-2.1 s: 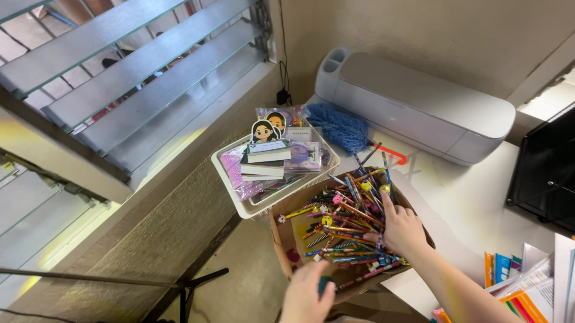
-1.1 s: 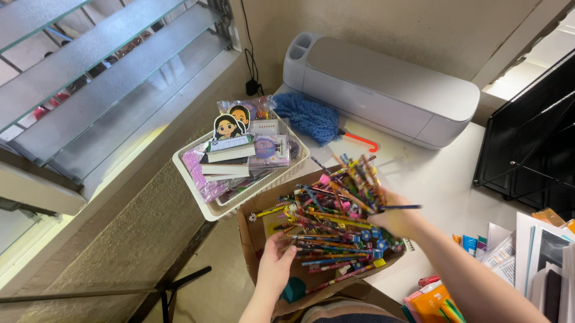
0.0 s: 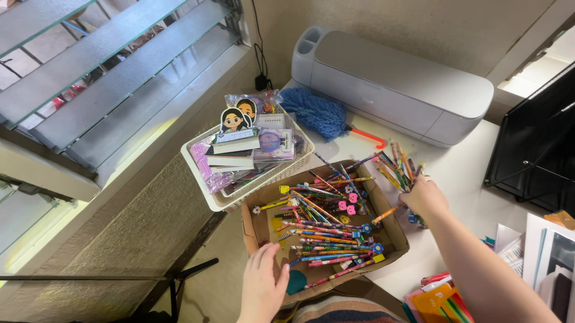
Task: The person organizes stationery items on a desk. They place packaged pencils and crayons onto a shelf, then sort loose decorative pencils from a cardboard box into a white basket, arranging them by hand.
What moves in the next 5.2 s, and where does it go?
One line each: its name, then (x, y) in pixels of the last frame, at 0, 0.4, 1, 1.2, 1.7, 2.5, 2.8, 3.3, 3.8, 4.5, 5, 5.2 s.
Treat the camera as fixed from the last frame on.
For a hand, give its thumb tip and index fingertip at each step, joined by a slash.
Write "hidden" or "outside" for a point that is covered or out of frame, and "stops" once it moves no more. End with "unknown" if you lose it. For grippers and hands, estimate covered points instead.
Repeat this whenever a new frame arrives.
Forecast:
large bundle of decorative pencils: (327, 226) (327, 226) (326, 227) (330, 230) (343, 226) (413, 194) (410, 189) (419, 191) stops
handful of pencils with character toppers: hidden hidden hidden hidden hidden (309, 238) (324, 240) (316, 244) (308, 244) (321, 244) (291, 204) (290, 236)
blue pencil with striped spring: hidden hidden hidden hidden hidden (320, 240) (320, 240) hidden hidden hidden (300, 194) (296, 211)
left hand: (287, 269)/(279, 250) (307, 283)/(307, 270) (331, 241)/(349, 260) (334, 238)/(353, 259) (353, 244)/(354, 240) (432, 221)/(427, 216) (326, 224)/(319, 202) (308, 233)/(311, 232) (303, 287)/(301, 227) (305, 252)/(308, 212) (279, 226)/(274, 184) (295, 239)/(298, 223)
right hand: (405, 204)/(412, 188) (377, 179)/(400, 147) (303, 213)/(315, 192) (308, 226)/(319, 204) (324, 238)/(323, 201) (404, 182)/(408, 176) (404, 173)/(410, 173) (340, 256)/(342, 247) (338, 271)/(337, 235) (353, 257)/(347, 247) (373, 250)/(377, 225) (369, 238)/(369, 227)

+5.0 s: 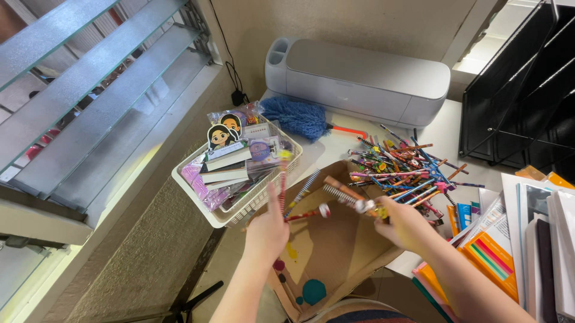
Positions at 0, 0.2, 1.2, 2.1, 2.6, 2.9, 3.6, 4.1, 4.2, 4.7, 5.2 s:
handful of pencils with character toppers: (292, 206) (296, 237) (310, 264) (302, 253) (281, 255) (276, 254) (286, 249) (282, 251) (280, 252) stops
blue pencil with striped spring: (302, 192) (299, 210) (312, 253) (303, 271) (299, 280) (300, 267) (288, 229) stops
yellow pencil topper in clear wrap: (327, 243) (327, 243) (327, 243) (327, 243) (327, 243) (327, 243) (327, 243) (327, 243) (327, 243) (327, 243) (307, 254)
left hand: (285, 229)/(272, 190) (304, 237)/(302, 223) (315, 260)/(324, 256) (314, 258)/(313, 250) (299, 278)/(279, 270) (306, 298)/(300, 277) (312, 273)/(314, 267) (309, 282)/(305, 270) (308, 279)/(306, 268) (312, 263)/(300, 259) (322, 254)/(319, 246)
right hand: (376, 234)/(376, 211) (371, 223)/(368, 213) (319, 241)/(322, 226) (333, 293)/(322, 275) (344, 241)/(330, 249) (323, 237)/(318, 241) (331, 243)/(311, 231) (338, 226)/(322, 224) (344, 236)/(327, 229) (373, 241)/(366, 250) (406, 245)/(392, 246)

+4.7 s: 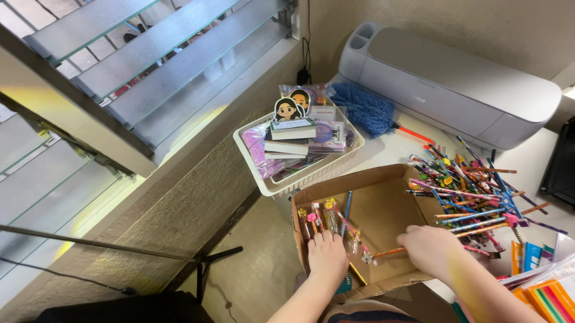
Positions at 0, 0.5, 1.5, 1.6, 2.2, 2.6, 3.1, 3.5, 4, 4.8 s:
handful of pencils with character toppers: (320, 233) (320, 232) (310, 245) stops
blue pencil with striped spring: (347, 214) (347, 214) (346, 214) (348, 216) (385, 256) (401, 256) (387, 265) (387, 254) (385, 262) (404, 274)
yellow pencil topper in clear wrap: (355, 237) (339, 242) (300, 254) (300, 253) (325, 244) (330, 245) (323, 249) (332, 259) (345, 260) (345, 240)
left hand: (347, 256)/(336, 247) (360, 250)/(358, 241) (300, 260)/(298, 249) (297, 259)/(297, 247) (322, 249)/(326, 240) (327, 250)/(331, 242) (324, 254)/(326, 246) (342, 267)/(335, 258) (350, 266)/(355, 253) (365, 278)/(360, 254)
right hand: (422, 252)/(411, 258) (463, 266)/(444, 263) (352, 252)/(348, 253) (353, 255)/(349, 253) (370, 258)/(361, 248) (382, 255)/(372, 242) (376, 264)/(365, 252) (369, 265)/(365, 240) (371, 268)/(368, 250) (370, 274)/(352, 260)

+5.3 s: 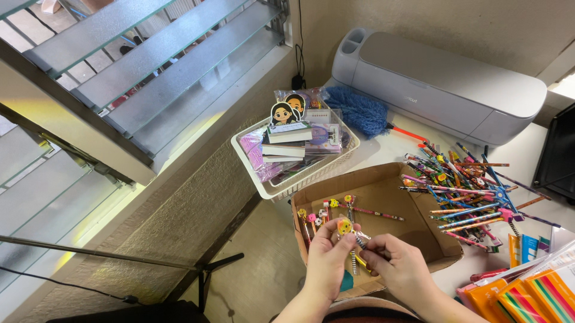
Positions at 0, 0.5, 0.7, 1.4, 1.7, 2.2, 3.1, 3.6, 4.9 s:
handful of pencils with character toppers: (313, 230) (313, 230) (313, 230) (313, 230) (313, 230) (318, 231) (311, 227) (314, 231) (327, 236)
blue pencil with striped spring: (377, 256) (387, 271) (375, 259) (371, 268) (378, 241) (365, 231) (366, 234) (383, 228) (379, 234)
yellow pencil topper in clear wrap: (344, 227) (345, 229) (334, 222) (343, 228) (360, 193) (348, 205) (332, 220) (352, 209) (365, 204)
pencil with black-and-white spring: (352, 235) (352, 235) (352, 235) (352, 235) (352, 235) (369, 245) hidden hidden (396, 250)
left hand: (353, 241)/(346, 228) (361, 247)/(353, 224) (337, 232)/(339, 218) (348, 237)/(354, 231) (329, 224)/(317, 204) (342, 278)/(333, 257) (342, 278)/(348, 249) (344, 264)/(342, 264) (319, 235)/(321, 216)
right hand: (363, 259)/(368, 258) (371, 263)/(372, 248) (374, 263)/(371, 262) (372, 271)/(375, 276) (375, 232)/(371, 240) (360, 235)/(363, 234) (375, 241)/(365, 236) (385, 239)/(383, 236) (371, 238)/(373, 243)

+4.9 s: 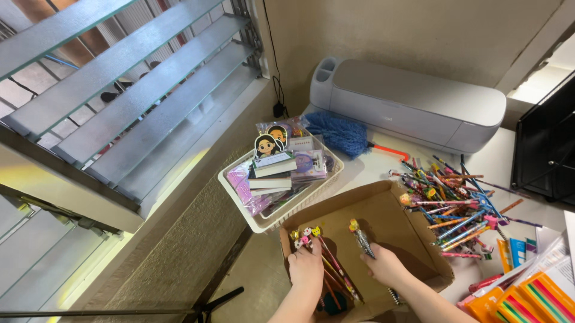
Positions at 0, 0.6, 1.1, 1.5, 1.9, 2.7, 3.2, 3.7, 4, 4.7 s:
handful of pencils with character toppers: (322, 262) (330, 268) (330, 268) (328, 270) (333, 271) (311, 278) (300, 274) stops
blue pencil with striped spring: (372, 255) (375, 252) (333, 273) (340, 266) (352, 262) (333, 280) (330, 263) (378, 225) (386, 230) (386, 230)
yellow pencil topper in clear wrap: (354, 225) (357, 223) (300, 252) (311, 243) (326, 240) (302, 262) (308, 233) (359, 200) (363, 202) (363, 202)
red pencil with yellow topper: (296, 242) (280, 262) (287, 288) (286, 286) (290, 284) (283, 287) (284, 287) (273, 287) (326, 258) (389, 235)
pencil with black-and-white spring: (385, 276) (388, 273) (372, 280) (358, 285) hidden hidden hidden hidden (398, 233) (398, 233)
left hand: (314, 262)/(313, 242) (286, 282)/(266, 259) (294, 291)/(301, 293) (303, 292)/(293, 304) (306, 296)/(295, 302) (296, 302)/(287, 305) (298, 302)/(288, 306) (284, 299)/(279, 304) (332, 262)/(333, 271) (399, 253)/(377, 233)
right hand: (364, 259)/(367, 265) (367, 251)/(365, 255) (322, 293)/(330, 282) (327, 281)/(333, 275) (340, 276)/(350, 270) (330, 293)/(336, 292) (322, 267)/(330, 274) (375, 232)/(380, 222) (364, 265)/(365, 244) (430, 241)/(442, 216)

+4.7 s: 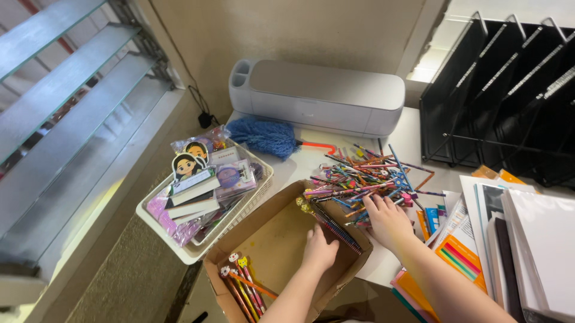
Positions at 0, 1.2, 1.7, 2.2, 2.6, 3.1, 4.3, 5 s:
red pencil with yellow topper: (325, 230) (315, 240) stops
bunch of pencils with pink and blue toppers: (377, 205) outside (271, 304) (261, 303) (236, 298) (241, 290) (252, 281) (253, 292)
left hand: (337, 245)/(316, 229) (290, 276)/(294, 267) (301, 286)/(302, 281) outside/(271, 309) (270, 295)/(280, 291) (275, 295)/(269, 285) (301, 315)/(283, 297) (245, 312)/(216, 309)
right hand: (360, 228)/(366, 201) outside (301, 308)/(296, 293) (311, 293)/(304, 285) (277, 290)/(270, 278) (285, 284)/(286, 279) (345, 215)/(334, 186) (349, 209)/(347, 193)

